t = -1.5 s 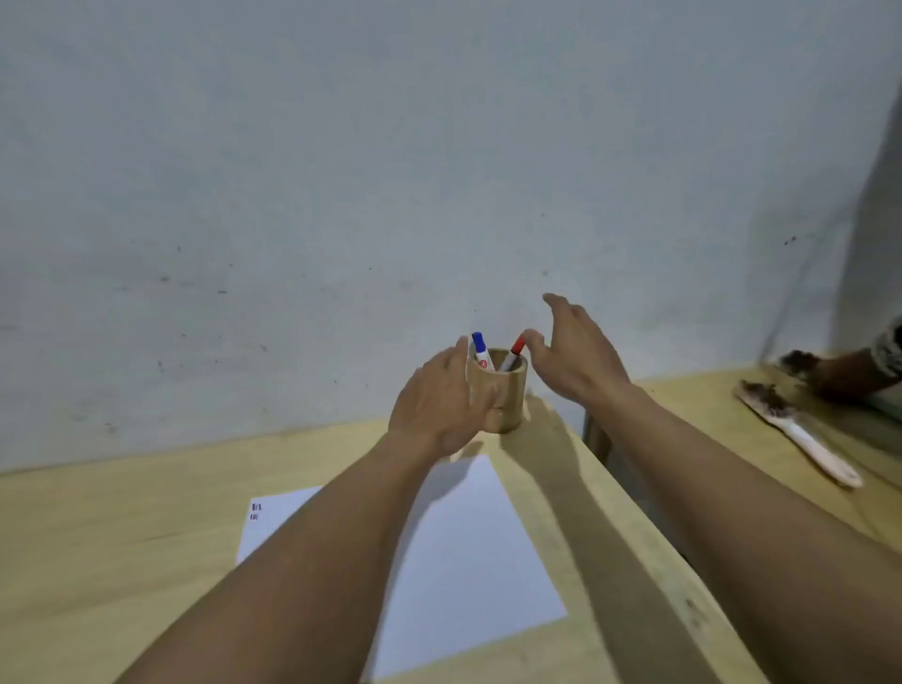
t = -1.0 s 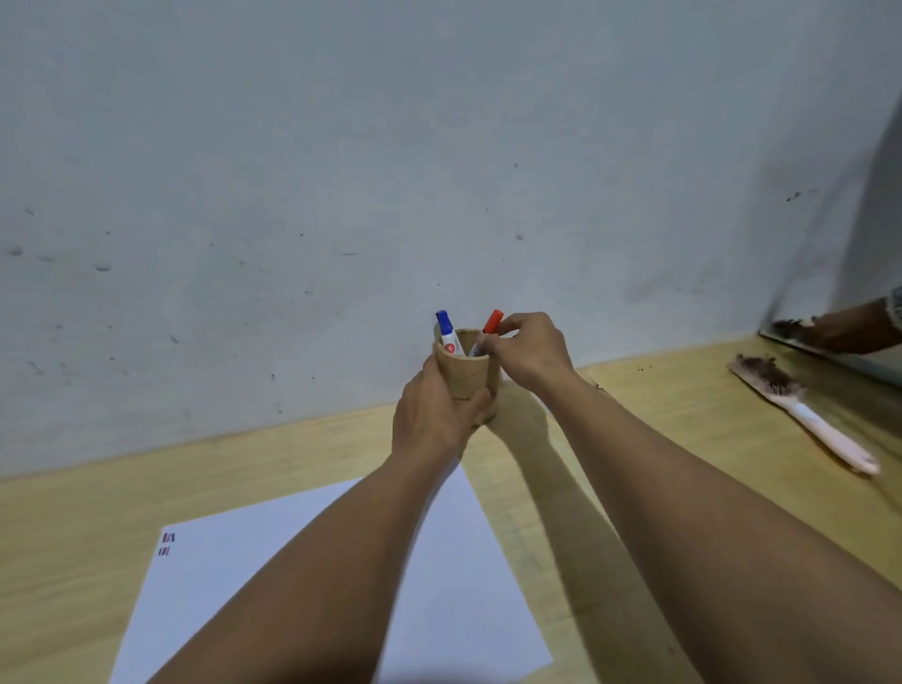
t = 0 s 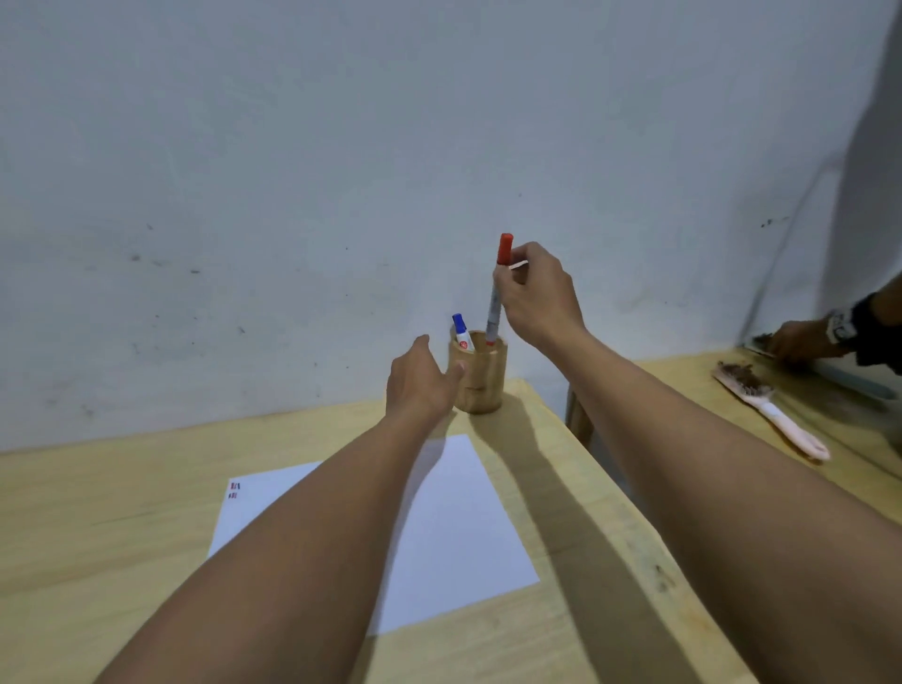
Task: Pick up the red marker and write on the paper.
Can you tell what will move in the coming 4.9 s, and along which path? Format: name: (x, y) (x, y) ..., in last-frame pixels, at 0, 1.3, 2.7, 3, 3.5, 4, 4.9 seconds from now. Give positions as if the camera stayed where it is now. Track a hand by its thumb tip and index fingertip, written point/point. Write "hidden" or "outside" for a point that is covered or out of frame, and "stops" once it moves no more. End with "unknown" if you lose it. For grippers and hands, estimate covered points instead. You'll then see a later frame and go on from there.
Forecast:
red marker: (498, 292) (305, 354) (281, 409) (272, 423) (262, 449) (256, 454) (284, 416)
red marker cap: (505, 248) (242, 364) hidden (184, 482) (184, 482) (184, 482) (184, 474)
left hand: (460, 360)/(423, 338) (237, 365)/(252, 363) (163, 490)/(191, 468) (164, 514)/(145, 489) (170, 524)/(156, 485) (170, 525)/(156, 485) (172, 479)/(186, 452)
right hand: (504, 261)/(505, 258) (277, 344)/(280, 358) (243, 426)/(241, 426) (234, 448)/(234, 455) (229, 479)/(251, 493) (227, 480)/(245, 496) (257, 422)/(252, 440)

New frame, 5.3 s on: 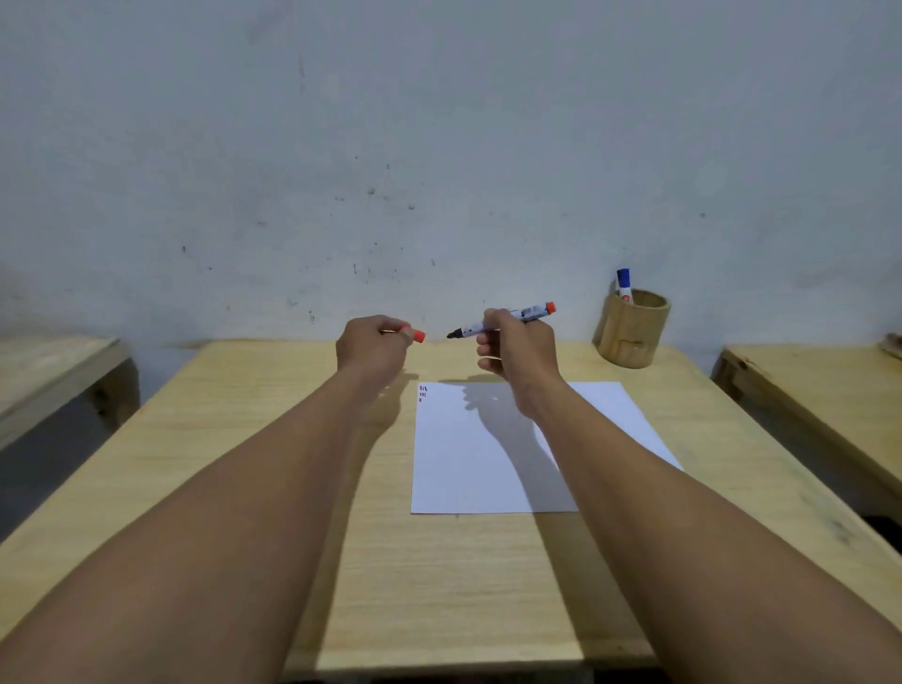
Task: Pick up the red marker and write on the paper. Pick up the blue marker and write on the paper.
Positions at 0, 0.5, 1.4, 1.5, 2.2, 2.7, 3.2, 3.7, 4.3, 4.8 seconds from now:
red marker: (503, 322) (547, 299) (631, 286) (653, 277) (655, 273) (635, 287) hidden hidden hidden (629, 287)
blue marker: (626, 293) (626, 293) (626, 293) (626, 293) (626, 293) (626, 293) (635, 283) (648, 246) (581, 282) (562, 229)
red marker cap: (416, 336) (488, 304) (607, 237) (635, 227) (660, 245) (633, 272) hidden hidden hidden (628, 275)
blue marker cap: (623, 278) (623, 278) (623, 278) (623, 278) (623, 278) (623, 278) (637, 264) (652, 199) (540, 239) (499, 222)
left hand: (404, 329)/(415, 330) (475, 302)/(485, 303) (594, 232)/(609, 216) (603, 242)/(609, 212) (654, 332)/(614, 313) (644, 340)/(620, 320) (655, 343)/(622, 319) (572, 267)/(572, 254) (532, 230)/(540, 232) (492, 221)/(500, 217)
right hand: (489, 319)/(480, 329) (531, 292)/(528, 299) (628, 290)/(625, 290) (647, 279)/(643, 283) (654, 272)/(656, 287) (638, 290)/(639, 300) (640, 279)/(642, 293) (681, 234)/(669, 238) (563, 252)/(562, 267) (541, 214)/(539, 223)

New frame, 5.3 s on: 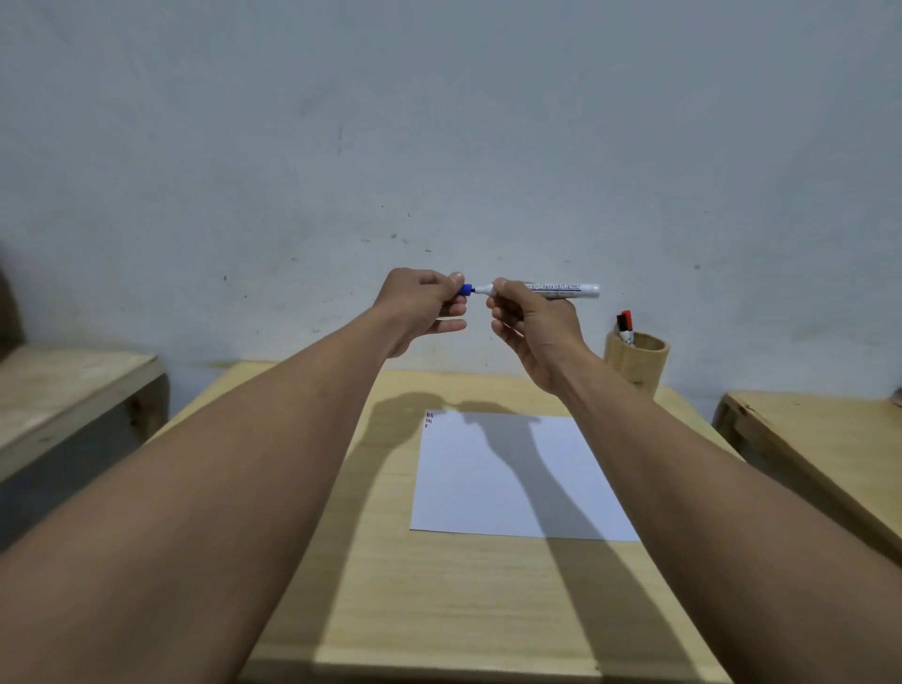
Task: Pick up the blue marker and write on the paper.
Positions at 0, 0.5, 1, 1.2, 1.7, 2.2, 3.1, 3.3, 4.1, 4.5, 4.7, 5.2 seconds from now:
blue marker: (537, 290) (505, 337) (477, 375) (471, 382) (467, 392) (465, 394) (489, 371) (499, 359) (570, 321) (580, 308) (586, 321) (653, 309)
blue marker cap: (465, 289) (410, 379) (402, 403) (406, 412) (406, 412) (406, 412) (400, 395) (420, 370) (514, 319) (526, 297) (550, 292) (647, 264)
left hand: (459, 278)/(463, 295) (403, 370)/(409, 375) (404, 405)/(404, 391) (395, 418)/(386, 421) (391, 425)/(389, 399) (391, 426)/(389, 400) (403, 396)/(407, 392) (417, 363)/(423, 362) (506, 313)/(513, 312) (518, 291)/(526, 287) (541, 282)/(549, 274) (592, 303)/(578, 272)
right hand: (495, 286)/(491, 289) (469, 342)/(461, 338) (445, 386)/(445, 399) (441, 398)/(448, 411) (441, 407)/(447, 427) (438, 405)/(444, 424) (469, 373)/(461, 386) (478, 356)/(473, 370) (559, 308)/(551, 319) (581, 305)/(589, 310) (587, 326)/(583, 328) (647, 311)/(643, 313)

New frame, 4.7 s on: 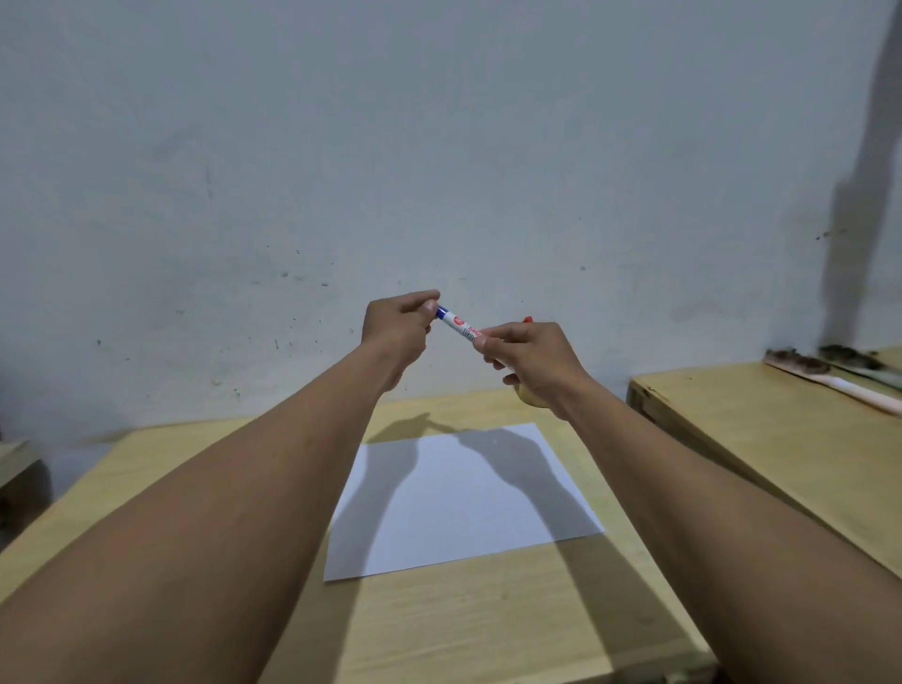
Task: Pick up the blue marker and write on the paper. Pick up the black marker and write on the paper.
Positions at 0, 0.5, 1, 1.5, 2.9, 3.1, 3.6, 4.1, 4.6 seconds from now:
blue marker: (475, 336) (541, 314) (558, 307) (556, 314) hidden hidden (546, 335) stops
black marker: (530, 339) (530, 339) (530, 339) (530, 339) (516, 305) (491, 325) (444, 347) (417, 314) (404, 340)
blue marker cap: (440, 312) (529, 273) (554, 270) (552, 282) hidden hidden (544, 322) stops
black marker cap: (525, 328) (525, 328) (525, 328) (525, 328) (511, 269) (477, 282) (404, 317) (367, 315) (344, 350)
left hand: (430, 303)/(438, 294) (487, 316)/(473, 287) (554, 383)/(505, 349) (553, 380)/(532, 360) (465, 329)/(474, 315) (441, 292)/(449, 296) (393, 308)/(399, 314) (361, 316)/(364, 313) (334, 345)/(337, 357)
right hand: (478, 340)/(475, 342) (537, 316)/(535, 318) (557, 304)/(559, 300) (557, 314)/(557, 314) (516, 277)/(525, 295) (484, 293)/(493, 309) (425, 336)/(429, 340) (406, 308)/(407, 311) (371, 344)/(368, 345)

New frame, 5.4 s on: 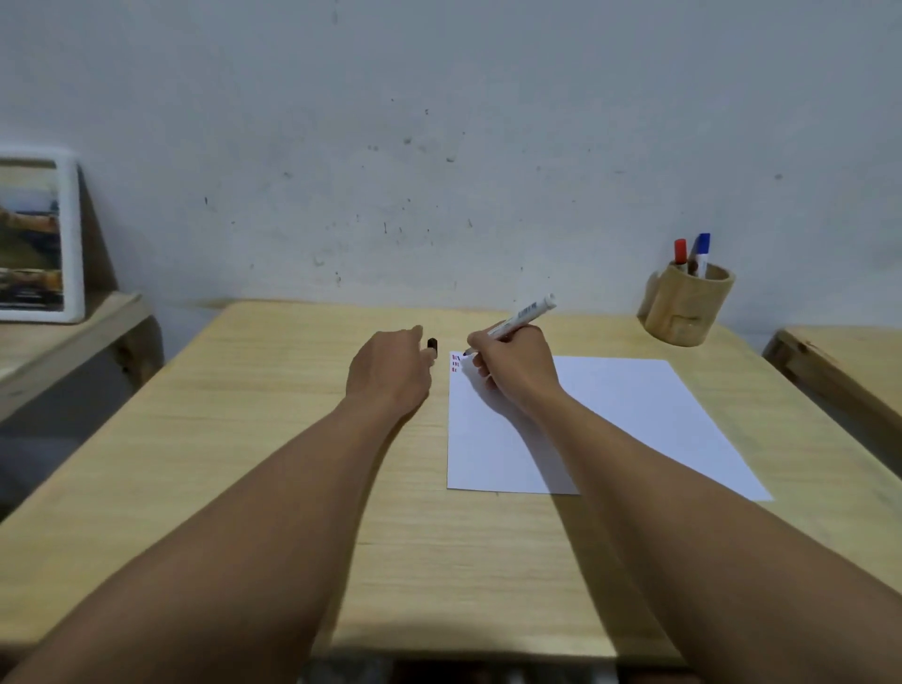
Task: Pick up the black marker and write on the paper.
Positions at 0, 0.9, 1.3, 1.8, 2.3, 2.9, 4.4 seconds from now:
black marker: (513, 323) (500, 329) (500, 332) (537, 301) (582, 278) (638, 254) (757, 221)
black marker cap: (431, 346) (431, 348) (431, 348) (458, 318) (490, 284) (565, 257) (790, 178)
left hand: (424, 350)/(414, 345) (413, 363)/(405, 371) (413, 364)/(408, 369) (433, 336)/(441, 329) (482, 271)/(490, 276) (554, 250)/(558, 254) (714, 316)/(672, 280)
right hand: (477, 340)/(475, 350) (470, 348)/(484, 371) (473, 350)/(486, 370) (507, 301)/(502, 317) (562, 272)/(554, 286) (619, 242)/(626, 250) (755, 221)/(758, 217)

